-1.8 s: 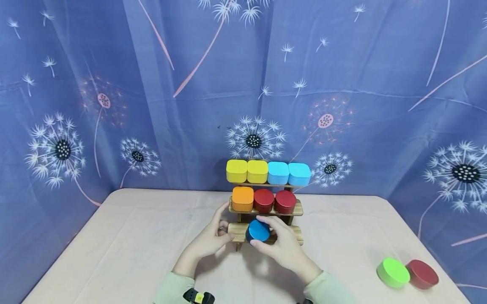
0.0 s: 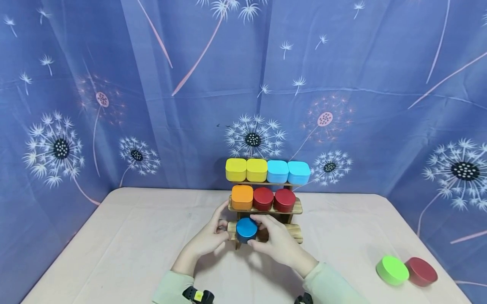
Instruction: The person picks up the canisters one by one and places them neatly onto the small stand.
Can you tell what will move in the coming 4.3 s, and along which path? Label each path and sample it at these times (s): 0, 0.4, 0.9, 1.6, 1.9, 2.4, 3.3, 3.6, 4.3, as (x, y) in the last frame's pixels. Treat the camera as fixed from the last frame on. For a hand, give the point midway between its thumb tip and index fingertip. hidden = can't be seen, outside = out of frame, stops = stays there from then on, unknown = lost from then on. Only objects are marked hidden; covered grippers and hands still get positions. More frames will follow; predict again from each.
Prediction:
right hand: (252, 228) (251, 227) (251, 227) (255, 227) (259, 226) (270, 226) (294, 228) (307, 230) (328, 231)

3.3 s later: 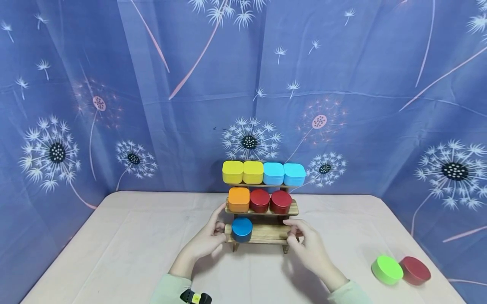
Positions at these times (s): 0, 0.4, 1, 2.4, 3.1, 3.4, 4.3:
green round canister: (387, 269) (387, 269) (387, 269) (387, 269) (382, 268) (373, 263) (365, 255)
right hand: (290, 229) (303, 231) (324, 232) (382, 251) (378, 256) (372, 258) (366, 250)

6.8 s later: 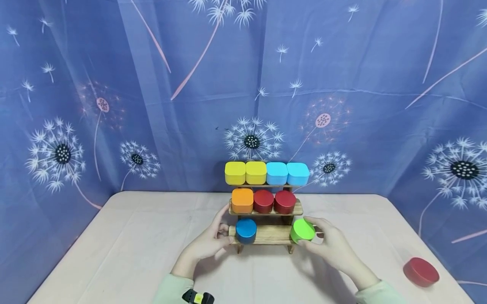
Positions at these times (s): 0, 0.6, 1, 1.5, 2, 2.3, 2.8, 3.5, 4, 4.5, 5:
green round canister: (302, 231) (291, 230) (283, 232) (273, 232) (270, 232) stops
right hand: (303, 229) (291, 228) (283, 229) (275, 231) (273, 230) (278, 233) (276, 232) (291, 231) (309, 229) (326, 226) (351, 221)

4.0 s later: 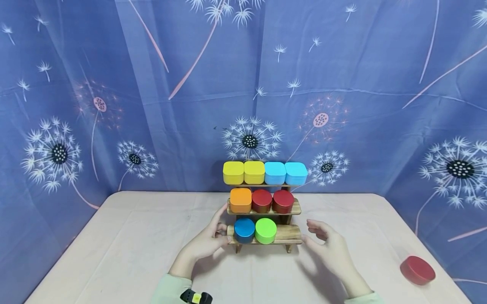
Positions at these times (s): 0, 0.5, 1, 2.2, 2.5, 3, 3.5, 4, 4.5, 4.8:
red round canister: (418, 270) (418, 270) (418, 270) (418, 270) (418, 270) (416, 269) (410, 265) (405, 261) (391, 249) (376, 238)
right hand: (307, 228) (324, 225) (349, 220) (424, 239) (429, 246) (420, 254) (412, 255) (407, 254) (392, 244) (375, 234)

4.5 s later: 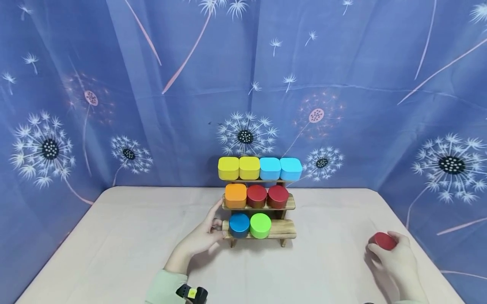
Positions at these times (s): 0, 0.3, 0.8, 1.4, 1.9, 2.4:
red round canister: (382, 244) (368, 234) (349, 226) (330, 223) (314, 223) (300, 225)
right hand: (384, 238) (367, 229) (347, 221) (327, 218) (313, 219) (300, 226)

